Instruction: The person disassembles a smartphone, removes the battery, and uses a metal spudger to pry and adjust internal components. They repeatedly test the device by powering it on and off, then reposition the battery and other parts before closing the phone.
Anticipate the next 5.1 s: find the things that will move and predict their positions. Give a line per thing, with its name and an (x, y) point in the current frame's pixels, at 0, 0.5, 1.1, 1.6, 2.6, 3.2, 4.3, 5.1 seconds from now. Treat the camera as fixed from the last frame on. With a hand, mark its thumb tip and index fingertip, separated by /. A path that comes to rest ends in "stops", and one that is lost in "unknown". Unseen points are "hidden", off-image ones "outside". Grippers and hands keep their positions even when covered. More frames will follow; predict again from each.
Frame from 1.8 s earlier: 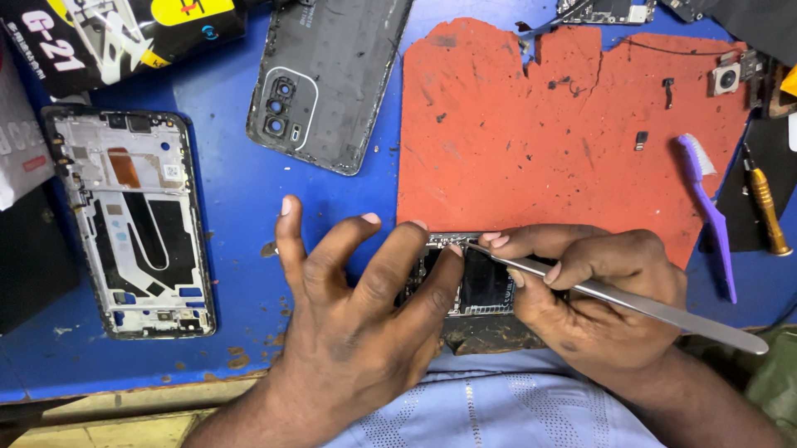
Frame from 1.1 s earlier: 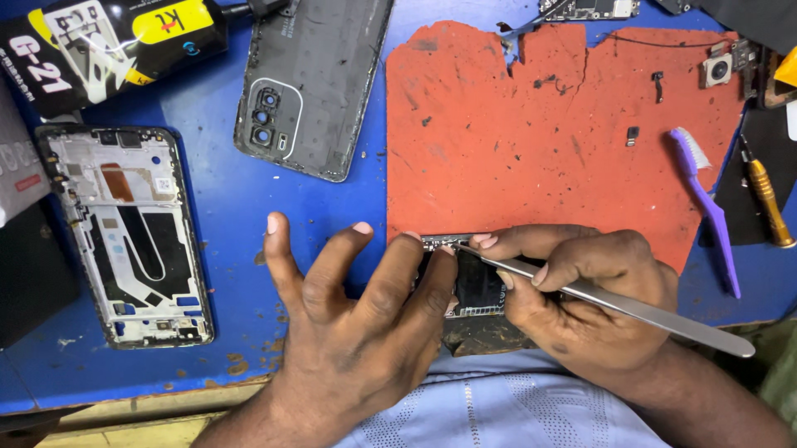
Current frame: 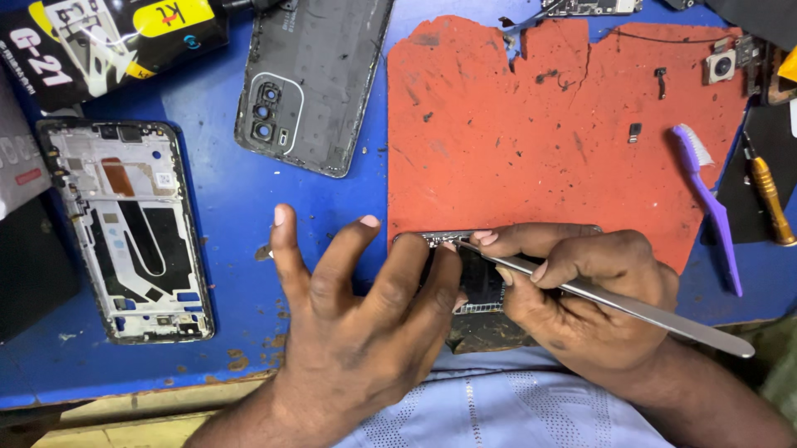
metal tweezers: (606, 297) (609, 296) (610, 292) (603, 305) (623, 285) (705, 263) (570, 345) (566, 329)
left hand: (442, 294)/(442, 258) (442, 311)/(444, 265) (434, 312)/(442, 269) (435, 315)/(440, 265) (443, 313)/(440, 258) (403, 334)/(430, 261) (394, 320)/(407, 276) (410, 331)/(427, 299)
right hand: (505, 270)/(555, 259) (506, 272)/(553, 261) (509, 276)/(550, 265) (504, 282)/(550, 267) (522, 264)/(576, 248) (661, 265)/(689, 254) (504, 322)/(525, 273) (509, 321)/(529, 261)

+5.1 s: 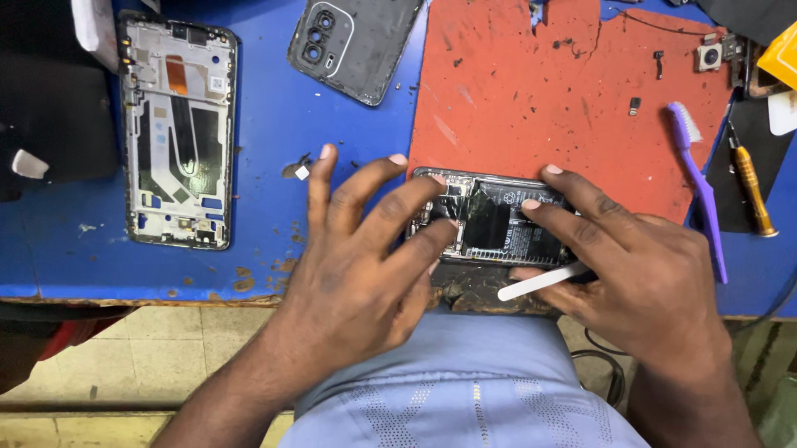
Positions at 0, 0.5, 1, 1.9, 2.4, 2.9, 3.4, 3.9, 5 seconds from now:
opened smartphone: (506, 220) (503, 217) (510, 218) (529, 229) (524, 232) (526, 222) (523, 222) (520, 223) (511, 236)
metal tweezers: (570, 271) (571, 271) (573, 269) (657, 291) (648, 323) (643, 310) (641, 307) (641, 307) (624, 298)
left hand: (423, 267)/(445, 231) (430, 274)/(441, 245) (434, 257)/(459, 204) (533, 258)/(535, 204) (534, 253)/(533, 189) (532, 246)/(536, 189) (532, 244)/(534, 186) (524, 245)/(534, 191) (453, 187)/(465, 241)
right hand: (515, 270)/(540, 205) (512, 271)/(541, 203) (537, 269)/(543, 202) (564, 276)/(564, 251) (569, 280)/(620, 225) (569, 278)/(628, 219) (566, 277)/(625, 213) (566, 274)/(622, 209) (548, 278)/(560, 222)

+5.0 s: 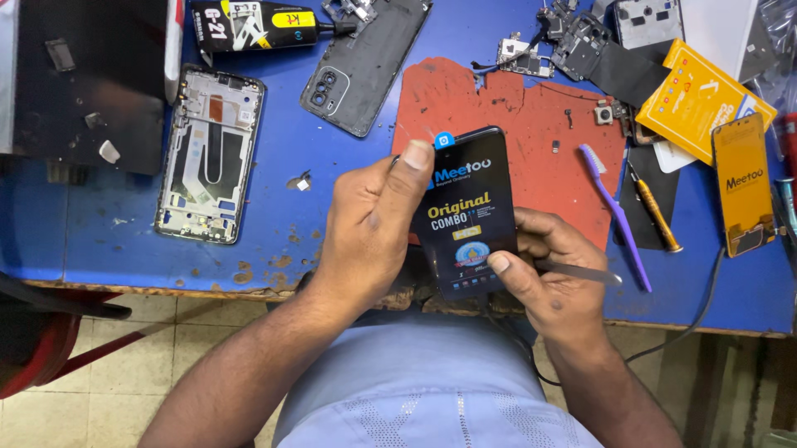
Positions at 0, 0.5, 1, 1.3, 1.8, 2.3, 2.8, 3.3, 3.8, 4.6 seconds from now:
opened smartphone: (463, 212) (498, 202) (552, 170) (493, 192) (473, 214) (471, 207) (471, 202) (467, 208) (470, 203) (473, 211)
metal tweezers: (554, 268) (594, 250) (647, 263) (545, 288) (508, 293) (512, 284) (486, 249) (492, 248) (489, 245) (500, 255)
left hand: (417, 148)/(430, 208) (464, 209)/(477, 184) (432, 236)/(452, 222) (352, 175)/(371, 173) (413, 247)/(429, 215) (421, 253)/(426, 214) (416, 249)/(426, 215) (419, 256)/(428, 215) (414, 240)/(430, 205) (414, 243)/(439, 193)
right hand: (498, 257)/(502, 217) (526, 246)/(530, 202) (566, 224)/(592, 190) (553, 228)/(541, 200) (526, 253)/(497, 233) (503, 252)/(493, 228) (462, 233)/(458, 196) (462, 252)/(464, 208) (461, 246)/(470, 204) (470, 248)/(469, 206)

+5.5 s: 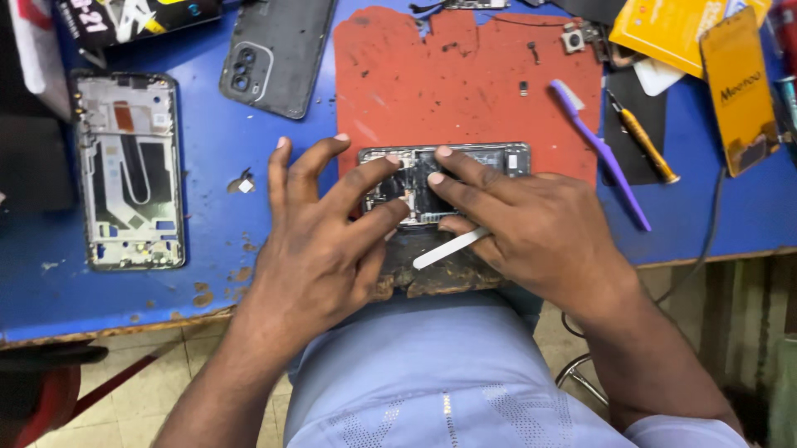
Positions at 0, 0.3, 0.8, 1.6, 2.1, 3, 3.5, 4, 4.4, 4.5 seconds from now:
opened smartphone: (442, 184) (446, 187) (440, 187) (433, 170) (433, 184) (440, 185) stops
metal tweezers: (473, 236) (477, 237) (506, 245) (453, 228) (514, 187) (559, 132) (535, 123) stops
purple toothbrush: (603, 151) (603, 151) (603, 151) (603, 151) (603, 151) (600, 89) (607, 127) stops
left hand: (380, 242)/(403, 210) (378, 241)/(403, 213) (377, 236)/(388, 181) (383, 231)/(378, 153) (383, 233)/(382, 156) (363, 239)/(382, 156) (361, 234)/(396, 155) (366, 231)/(386, 147) (352, 229)/(366, 141) (353, 226)/(368, 141)
right hand: (445, 230)/(440, 181) (446, 232)/(440, 182) (477, 210)/(466, 194) (433, 219)/(418, 201) (502, 183)/(495, 161) (569, 149)/(566, 129) (432, 241)/(419, 223) (413, 251)/(398, 228) (424, 251)/(401, 226) (421, 249)/(400, 229)

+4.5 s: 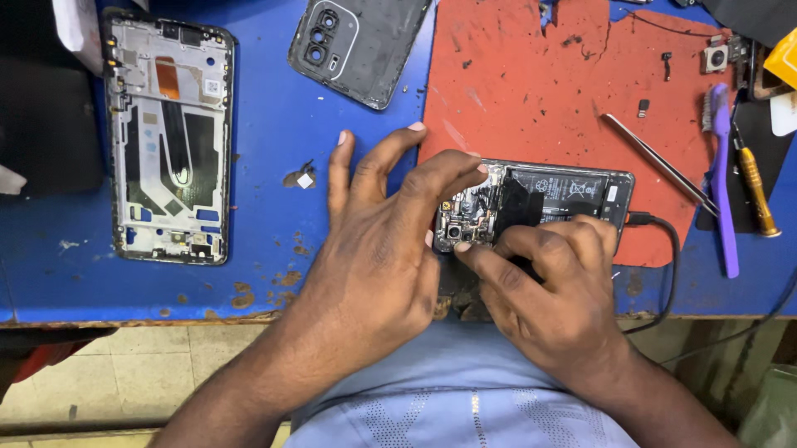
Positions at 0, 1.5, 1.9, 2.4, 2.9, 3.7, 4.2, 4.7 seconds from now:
opened smartphone: (533, 209) (487, 220) (480, 222) (478, 221) (476, 223) (507, 211) (502, 217) (506, 219)
left hand: (418, 241)/(466, 152) (424, 263)/(450, 155) (421, 262)/(446, 156) (425, 263)/(443, 155) (420, 261)/(444, 157) (434, 255)/(454, 158) (429, 257)/(455, 160) (434, 253)/(456, 157)
right hand: (479, 270)/(466, 249) (480, 244)/(462, 237) (484, 243)/(457, 233) (487, 250)/(459, 237) (491, 248)/(462, 237) (502, 237)/(478, 222) (496, 251)/(471, 236) (500, 259)/(474, 245)

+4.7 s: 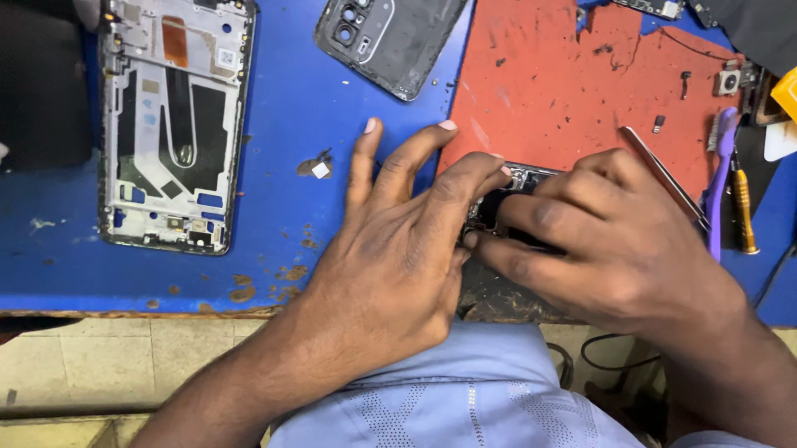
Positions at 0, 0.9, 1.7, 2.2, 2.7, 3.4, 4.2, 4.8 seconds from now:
opened smartphone: (529, 224) (511, 220) (522, 226) (548, 214) (540, 234) (515, 272) (508, 330) (504, 328)
left hand: (450, 253)/(491, 156) (442, 253)/(479, 160) (444, 248)/(483, 157) (455, 256)/(496, 159) (446, 262)/(482, 153) (445, 262)/(474, 222) (460, 300)/(491, 280) (464, 299)/(485, 280)
right hand: (516, 264)/(492, 247) (504, 267)/(478, 249) (511, 266)/(483, 250) (528, 264)/(561, 166) (518, 280)/(549, 171) (485, 325)/(575, 231) (521, 284)/(520, 236) (519, 283)/(517, 234)

